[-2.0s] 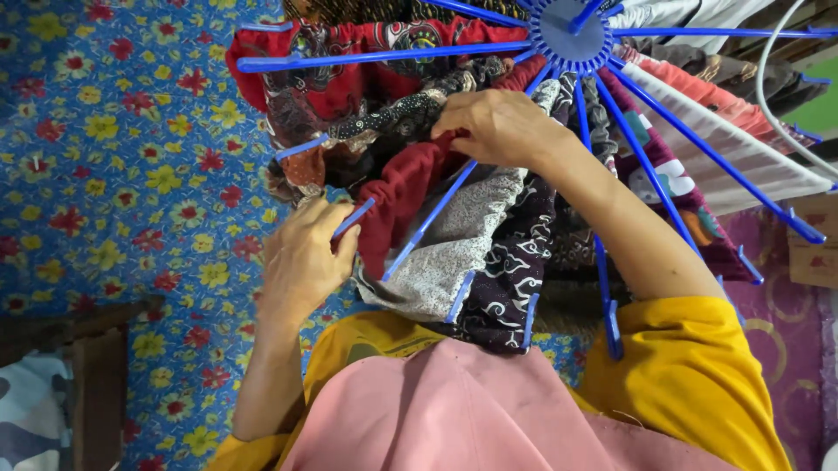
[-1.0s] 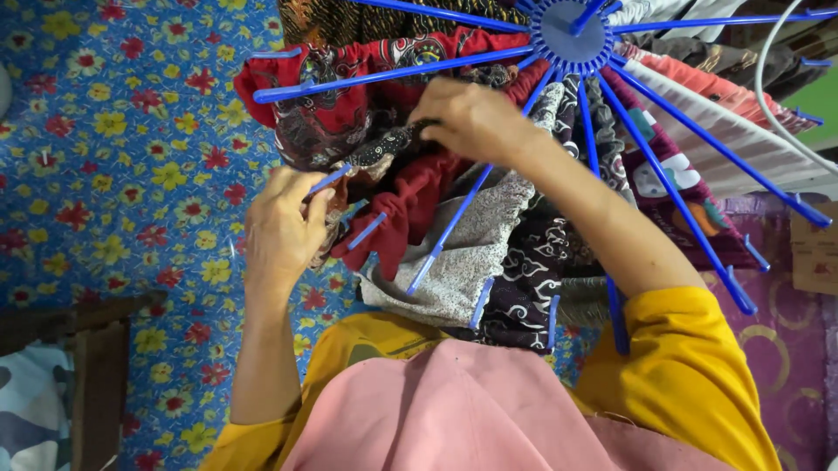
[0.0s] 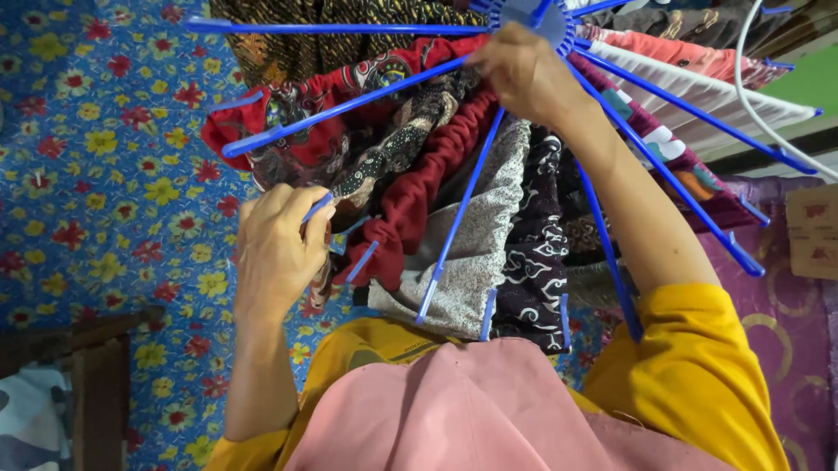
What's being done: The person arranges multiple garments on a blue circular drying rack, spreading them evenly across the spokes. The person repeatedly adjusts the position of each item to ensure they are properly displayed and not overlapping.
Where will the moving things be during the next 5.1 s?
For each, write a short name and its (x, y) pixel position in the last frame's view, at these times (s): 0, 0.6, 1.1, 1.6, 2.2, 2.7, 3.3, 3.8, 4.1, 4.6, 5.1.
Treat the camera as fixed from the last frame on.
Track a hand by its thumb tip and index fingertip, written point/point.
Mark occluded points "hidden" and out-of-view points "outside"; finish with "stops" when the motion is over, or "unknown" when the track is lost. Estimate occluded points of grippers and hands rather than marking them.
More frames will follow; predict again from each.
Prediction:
blue circular drying rack: (530, 22) (525, 25) (526, 22) (537, 31) (525, 44) (491, 72) (465, 104) (483, 117) (511, 127) (536, 136) (563, 136)
black and rust batik garment: (397, 144) (399, 154) (401, 158) (386, 175) (393, 162) (286, 142) stops
gray-white speckled garment: (474, 235) (474, 235) (474, 235) (474, 235) (474, 235) (474, 235) (474, 235) (474, 235) (474, 235) (527, 192) (487, 229)
black garment with white swirls: (540, 249) (540, 249) (540, 249) (540, 249) (540, 249) (540, 249) (483, 291) (539, 292) (566, 281) (583, 280) (622, 288)
left hand: (325, 212)/(326, 195) (333, 221)/(329, 203) (347, 225)/(335, 202) (359, 221)/(348, 205) (340, 236)/(327, 212) (349, 235)/(346, 213) (389, 271)/(387, 258) (464, 271)/(466, 257) (478, 232)/(482, 226) (484, 202)/(486, 201) (494, 168)/(493, 175)
right hand: (496, 71)/(469, 62) (458, 115)/(440, 105) (444, 137)/(419, 120) (403, 186)/(390, 159) (440, 168)/(437, 153) (509, 281)/(511, 256) (439, 343)/(458, 303) (450, 340)/(453, 315) (462, 345)/(462, 324) (476, 344)/(475, 317) (502, 349)/(499, 316)

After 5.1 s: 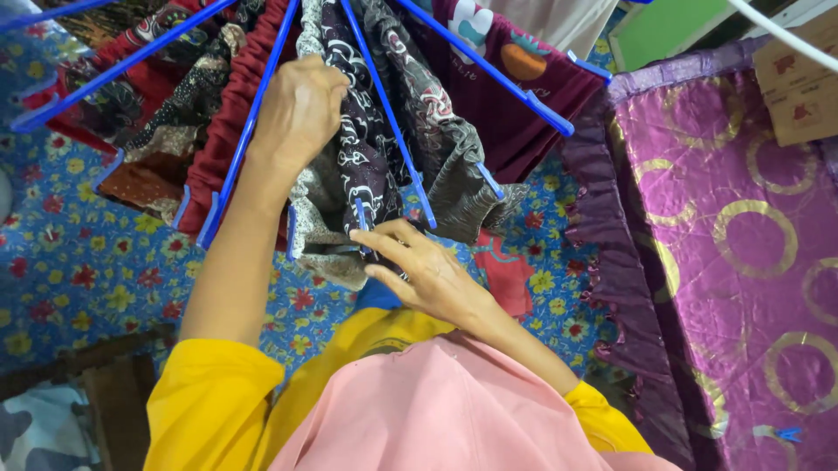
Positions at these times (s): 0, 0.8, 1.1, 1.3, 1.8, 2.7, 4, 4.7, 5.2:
blue circular drying rack: (318, 8) outside outside outside outside outside outside (366, 3) outside
gray-white speckled garment: (312, 144) (214, 81) stops
black garment with white swirls: (361, 144) (396, 176) stops
gray garment with pink motifs: (439, 124) (451, 126) (442, 122) (436, 128) (429, 136) (222, 115) stops
maroon cartoon-print garment: (504, 72) (504, 72) (504, 72) (504, 72) (504, 72) (483, 151) (329, 197) stops
plain off-white cloth: (557, 20) (557, 20) (557, 20) (557, 20) (557, 20) (557, 20) (476, 141) (450, 150) (398, 195)
coral tie-dye garment: outside outside outside outside outside outside outside outside (437, 148)
left hand: (335, 86)/(340, 94) (445, 102)/(439, 115) (408, 58)/(409, 50) (417, 90)/(418, 95) (373, 65)/(378, 56) (462, 109)/(464, 107) (410, 85)/(409, 77) (383, 73)/(380, 79) (407, 87)/(408, 91)
right hand: (372, 269)/(356, 234) (488, 200)/(493, 182) (482, 209)/(487, 189) (471, 220)/(476, 199) (472, 261)/(473, 233) (533, 191)/(539, 177) (516, 222)/(527, 203) (466, 259)/(474, 248) (471, 248)/(484, 233)

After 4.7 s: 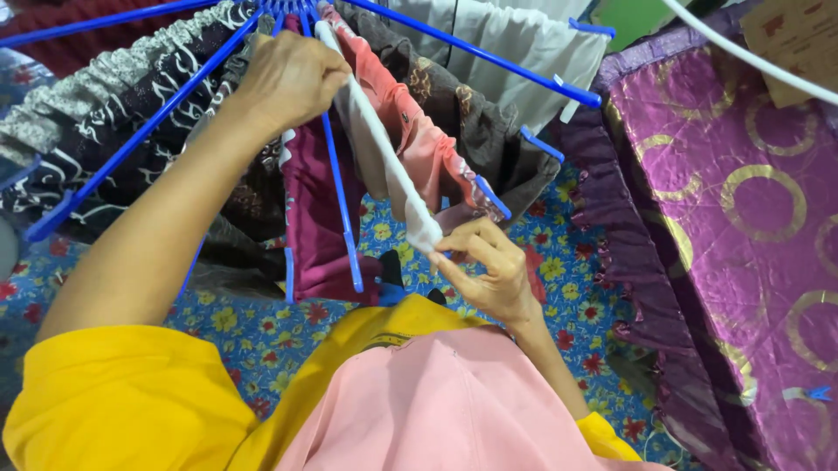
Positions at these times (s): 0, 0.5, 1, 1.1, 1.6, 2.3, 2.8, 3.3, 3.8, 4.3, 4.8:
blue circular drying rack: (288, 5) outside outside outside (248, 7) outside outside outside (282, 13) (238, 10) outside
plain off-white cloth: (373, 150) outside stops
coral tie-dye garment: (412, 131) (388, 146) (357, 152) (351, 152) (326, 151) (203, 131) stops
dark brown garment with gold motifs: (471, 124) (471, 124) (471, 124) (471, 124) (471, 124) (370, 180) (229, 148) stops
white garment with black lines: (517, 59) (517, 59) (517, 59) (517, 59) (517, 59) (447, 141) (470, 136) (460, 146) (396, 151) (289, 136) (286, 138)
left hand: (339, 74)/(338, 79) (363, 86)/(366, 90) (335, 110)/(340, 113) (330, 107)/(334, 105) (295, 85)/(299, 87) (346, 64)/(350, 63) (410, 93)/(400, 100) (384, 68)/(388, 68) (376, 163)/(375, 146) (350, 188)/(336, 152) (345, 225)/(312, 175)
right hand: (435, 256)/(440, 244) (438, 245)/(449, 228) (399, 248)/(394, 219) (392, 251)/(388, 220) (359, 281)/(356, 249) (532, 194)/(539, 183) (508, 198)/(511, 179) (497, 215)/(501, 195) (430, 231)/(435, 204) (357, 254)/(364, 228) (331, 139)/(329, 127)

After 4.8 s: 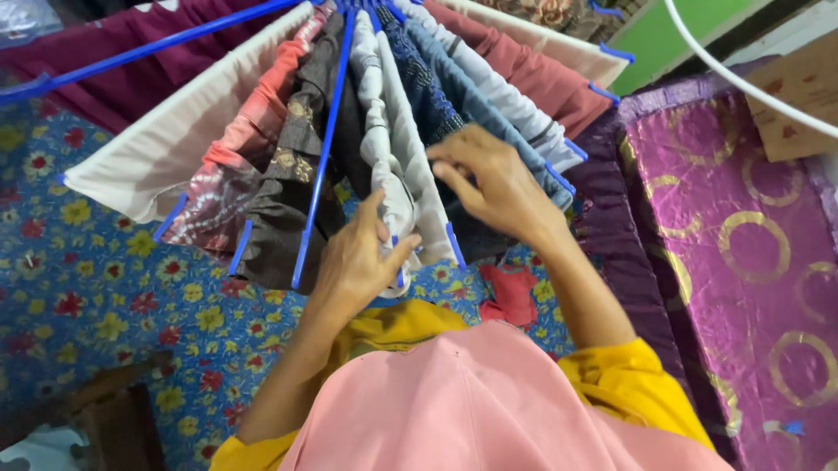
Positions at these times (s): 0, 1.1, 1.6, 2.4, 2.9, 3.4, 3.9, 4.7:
blue circular drying rack: (359, 5) outside outside outside (392, 3) outside outside (402, 2)
white garment with black lines: (382, 164) (390, 136) (391, 155) (388, 155) (387, 158) (385, 131) stops
plain white cloth: (419, 170) (419, 170) (419, 170) (419, 170) (419, 170) (417, 175) (413, 165) (417, 200)
left hand: (414, 245)/(380, 196) (400, 233)/(386, 186) (403, 242)/(389, 198) (389, 265)/(377, 233) (391, 269)/(379, 244) (460, 277)/(451, 242) (459, 274)/(456, 255) (451, 264)/(451, 242)
right hand: (435, 169)/(429, 158) (405, 39)/(382, 33) (404, 95)/(392, 98) (412, 120)/(382, 126) (403, 125)/(377, 116) (421, 121)/(407, 117) (414, 68)/(393, 63) (481, 108)/(473, 92)

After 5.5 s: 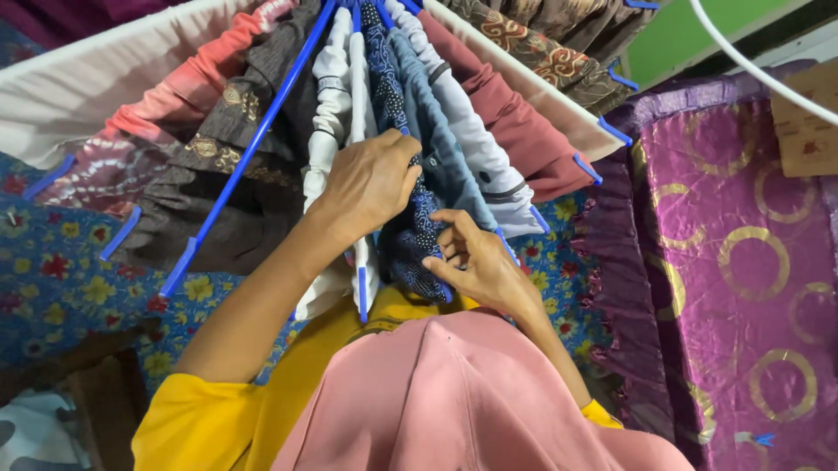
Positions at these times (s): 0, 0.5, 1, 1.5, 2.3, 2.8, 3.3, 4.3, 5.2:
blue circular drying rack: (356, 5) outside outside (377, 9) (385, 13) (368, 18) (384, 16) (395, 12) (347, 49)
navy dotted garment: (409, 183) (414, 176) (415, 164) (418, 166) (415, 180) stops
light denim-blue garment: (443, 150) (443, 150) (443, 150) (443, 150) (469, 171) (454, 145) (482, 186) (463, 208) (441, 172)
pale lavender garment with dark stripe: (478, 144) (478, 144) (478, 144) (478, 144) (478, 144) (478, 144) (478, 144) (484, 166) (456, 173)
left hand: (417, 168)/(411, 157) (414, 140)/(412, 136) (403, 106)/(394, 97) (395, 97)/(391, 78) (443, 106)/(438, 125) (477, 187)/(463, 199) (462, 101)/(453, 113) (465, 121)/(462, 125) (447, 260)/(445, 248)
right hand: (430, 265)/(433, 216) (427, 266)/(430, 217) (424, 260)/(423, 214) (435, 261)/(431, 213) (492, 256)/(494, 237) (492, 252)/(491, 229) (534, 230)/(552, 203) (528, 245)/(531, 236) (499, 263)/(499, 254)

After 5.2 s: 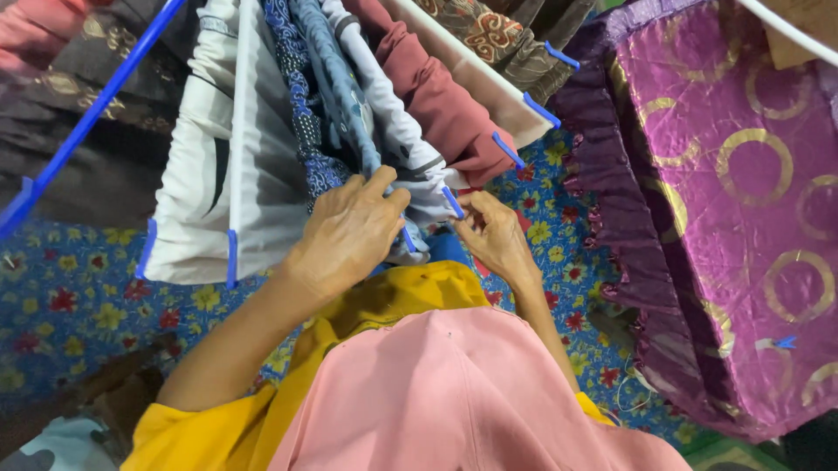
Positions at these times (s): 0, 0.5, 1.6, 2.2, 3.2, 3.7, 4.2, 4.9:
blue circular drying rack: (236, 5) (279, 19) outside outside outside outside outside outside
light denim-blue garment: (354, 124) (390, 117) stops
pale lavender garment with dark stripe: (399, 131) (401, 117) (419, 104) (411, 97) (398, 102) (377, 113) stops
dusty pink garment: (443, 105) (443, 105) (443, 105) (443, 105) (443, 105) (443, 105) (428, 94) (395, 118)
left hand: (396, 222)/(392, 210) (440, 221)/(440, 202) (469, 208)/(471, 198) (454, 217)/(456, 204) (433, 214)/(432, 205) (493, 201)/(461, 172) (459, 203)/(438, 159) (428, 227)/(411, 195)
right hand: (456, 218)/(454, 208) (463, 216)/(459, 209) (414, 85)/(406, 55) (399, 49)/outside (468, 15)/outside (485, 62)/(466, 39) (426, 2)/outside (395, 68)/(401, 70)

